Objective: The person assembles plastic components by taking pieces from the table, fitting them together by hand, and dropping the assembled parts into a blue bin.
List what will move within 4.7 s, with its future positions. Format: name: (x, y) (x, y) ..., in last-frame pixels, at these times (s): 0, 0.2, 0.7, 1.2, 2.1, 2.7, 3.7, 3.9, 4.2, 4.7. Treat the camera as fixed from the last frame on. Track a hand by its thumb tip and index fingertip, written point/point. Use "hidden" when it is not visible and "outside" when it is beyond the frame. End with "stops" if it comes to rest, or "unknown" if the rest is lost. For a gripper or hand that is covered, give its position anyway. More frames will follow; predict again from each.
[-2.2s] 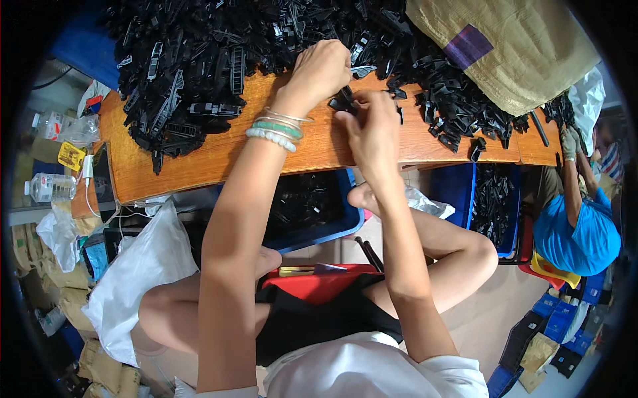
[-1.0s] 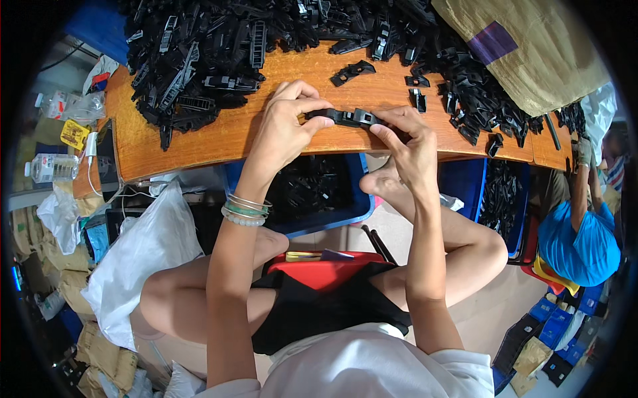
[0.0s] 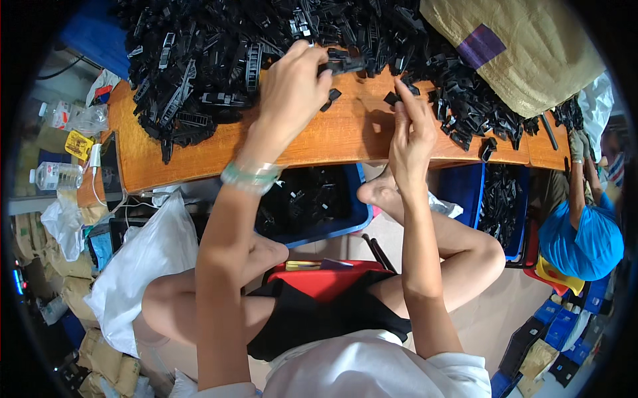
long black plastic piece: (341, 66) (326, 132) (318, 132) (310, 198) hidden hidden hidden hidden hidden hidden
small black plastic clip: (393, 99) (374, 116) (339, 129) (322, 192) hidden hidden hidden hidden hidden hidden
long black plastic piece: hidden (312, 70) (312, 70) (312, 70) (322, 118) hidden hidden hidden hidden hidden
small black plastic clip: (331, 98) (331, 98) (331, 98) (331, 98) (352, 118) hidden hidden hidden hidden hidden
long black plastic piece: hidden (358, 70) (358, 70) (358, 70) (358, 70) (359, 66) (349, 119) (352, 117) (353, 122) (357, 126)
small black plastic clip: hidden (411, 113) (411, 113) (411, 113) (411, 113) (411, 113) (375, 123) (376, 121) (374, 123) (381, 129)
left hand: (325, 77)/(321, 65) (309, 134)/(308, 118) (309, 140)/(307, 126) (314, 116)/(311, 100) (323, 124)/(320, 110) (371, 83)/(350, 60) (344, 124)/(344, 109) (344, 123)/(346, 109) (344, 128)/(346, 112) (344, 130)/(344, 117)
right hand: (394, 104)/(394, 82) (371, 121)/(374, 104) (351, 136)/(355, 123) (329, 185)/(326, 172) (360, 128)/(362, 112) (372, 151)/(363, 129) (381, 136)/(384, 120) (381, 132)/(382, 115) (382, 125)/(378, 112) (386, 139)/(385, 123)

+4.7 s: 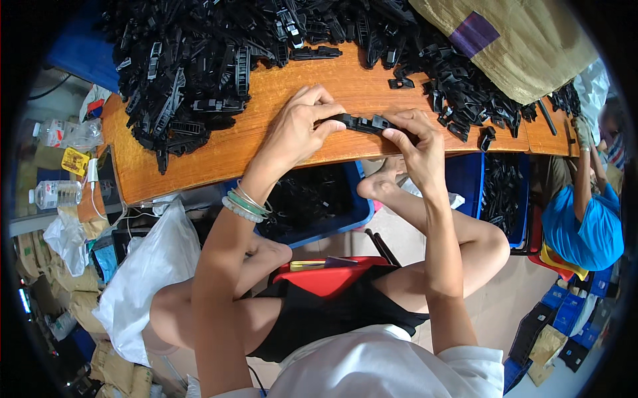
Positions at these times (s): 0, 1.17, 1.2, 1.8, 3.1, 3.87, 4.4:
long black plastic piece: (315, 53) (335, 122) (331, 121) (342, 123) hidden hidden hidden
small black plastic clip: (401, 84) (396, 92) (391, 92) (359, 121) hidden hidden hidden
long black plastic piece: hidden hidden hidden hidden hidden (324, 86) (310, 105)
left hand: (341, 127)/(340, 113) (330, 135)/(328, 114) (327, 133)/(322, 115) (329, 133)/(326, 119) (401, 87)/(399, 47) (325, 116)/(326, 96) (314, 121)/(305, 111)
right hand: (384, 134)/(382, 117) (394, 98)/(396, 84) (389, 100)/(389, 88) (365, 132)/(360, 115) (398, 35)/(402, 15) (376, 51)/(375, 40) (396, 122)/(397, 104)

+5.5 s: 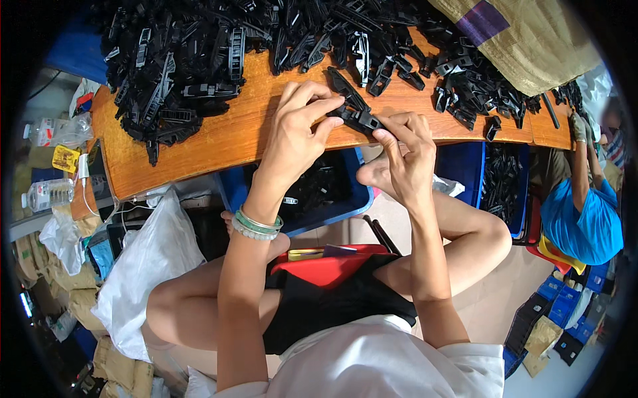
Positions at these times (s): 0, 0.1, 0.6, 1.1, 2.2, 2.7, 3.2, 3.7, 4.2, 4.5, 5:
long black plastic piece: (344, 88) (344, 88) (345, 90) (339, 118) hidden hidden hidden hidden hidden hidden hidden
small black plastic clip: (380, 80) (380, 80) (380, 80) (375, 98) hidden hidden hidden hidden hidden hidden hidden
long black plastic piece: hidden hidden hidden hidden hidden hidden (352, 60) (338, 110) (336, 141) hidden hidden
small black plastic clip: (411, 80) (411, 80) (411, 80) (411, 80) (414, 82) (402, 104) (388, 99) (368, 109) (354, 142) hidden hidden
left hand: (336, 121)/(341, 100) (337, 122)/(345, 104) (327, 91)/(347, 75) (329, 124)/(328, 107) (366, 71)/(342, 73) (359, 62)/(341, 51) (347, 72)/(337, 54) (330, 118)/(331, 101) (331, 110)/(332, 96) (357, 33)/(365, 17) (337, 68)/(329, 53)
right hand: (372, 136)/(372, 121) (364, 134)/(368, 120) (369, 145)/(369, 132) (372, 106)/(378, 92) (411, 87)/(416, 78) (407, 110)/(406, 94) (390, 113)/(396, 93) (377, 119)/(377, 102) (361, 156)/(357, 141) (364, 106)/(368, 98) (367, 88)/(375, 80)

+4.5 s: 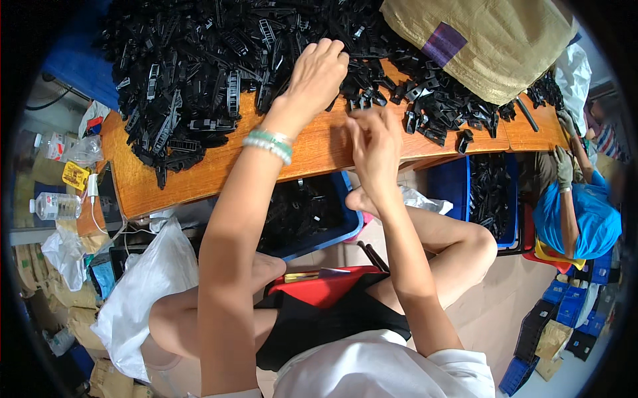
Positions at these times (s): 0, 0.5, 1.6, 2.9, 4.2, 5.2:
long black plastic piece: hidden (313, 102) (307, 140) hidden hidden hidden
small black plastic clip: hidden (353, 119) (323, 138) hidden hidden hidden
long black plastic piece: hidden hidden hidden (303, 122) (297, 125) (310, 157)
small black plastic clip: hidden hidden hidden hidden (339, 122) (321, 155)
left hand: (334, 70)/(341, 55) (318, 104)/(311, 90) (310, 148)/(307, 132) (299, 218)/(282, 167) (286, 144)/(281, 129) (298, 156)/(295, 141)
right hand: (343, 135)/(346, 128) (346, 119)/(352, 112) (331, 144)/(330, 131) (256, 183)/(253, 173) (343, 130)/(347, 113) (326, 173)/(325, 156)

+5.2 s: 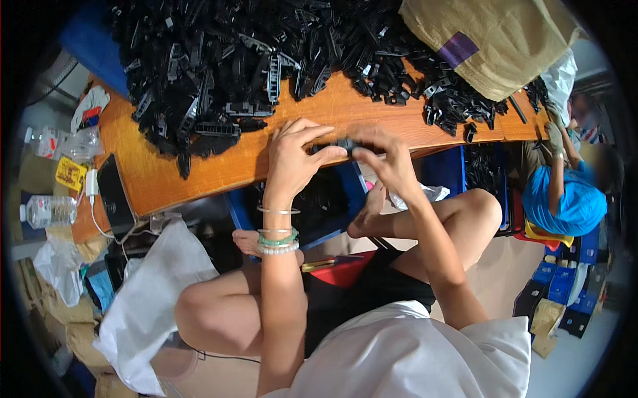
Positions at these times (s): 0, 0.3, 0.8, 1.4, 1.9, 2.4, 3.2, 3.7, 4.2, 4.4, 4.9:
long black plastic piece: (332, 147) (313, 204) hidden hidden hidden hidden hidden hidden hidden hidden hidden
small black plastic clip: (350, 145) (326, 203) hidden hidden hidden hidden hidden hidden hidden hidden hidden
heap of small black clips: (455, 103) (455, 103) (455, 103) (441, 108) (443, 100) (416, 88) (385, 85) (399, 87) stops
left hand: (329, 146)/(325, 131) (317, 139)/(310, 139) (320, 139)/(307, 138) (395, 157)/(388, 139) (447, 141)/(463, 103) (455, 109)/(468, 91) (432, 113)/(430, 85) (453, 135)/(464, 112) (463, 129)/(461, 99) (463, 124)/(455, 86) (467, 129)/(470, 88)
right hand: (354, 162)/(352, 146) (330, 207)/(327, 192) (378, 159)/(374, 154) (461, 109)/(471, 105) (457, 100)/(457, 97) (465, 103)/(468, 103) (476, 105)/(476, 104) (485, 116)/(488, 110) (481, 102)/(484, 99) (482, 105)/(484, 101) (474, 102)/(473, 101)

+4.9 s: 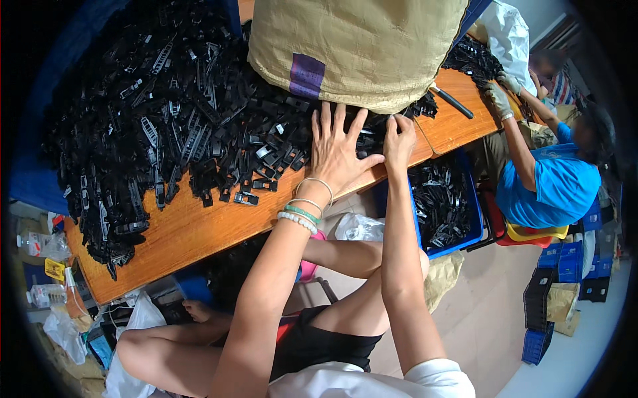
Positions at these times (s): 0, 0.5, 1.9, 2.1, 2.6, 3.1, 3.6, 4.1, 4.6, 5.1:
long black plastic piece: hidden hidden hidden hidden hidden hidden hidden (188, 212) (204, 219) (207, 228)
heap of small black clips: (274, 144) (281, 141) (280, 146) (289, 146) (273, 154) stops
left hand: (379, 158)/(365, 107) (376, 151)/(383, 114) (319, 168)/(316, 141) (321, 177)/(313, 146) (273, 205)/(252, 185) (193, 192)/(177, 181) (197, 145)/(190, 137) (194, 214)/(179, 209) (199, 226)/(191, 214) (202, 235)/(196, 223)
right hand: (390, 117)/(392, 115) (403, 111)/(410, 107) (328, 128)/(337, 112) (354, 130)/(352, 115) (319, 164)/(328, 154) (324, 159)/(329, 145) (337, 162)/(341, 148) (343, 168)/(347, 152) (224, 218)/(220, 205) (227, 234)/(224, 217)

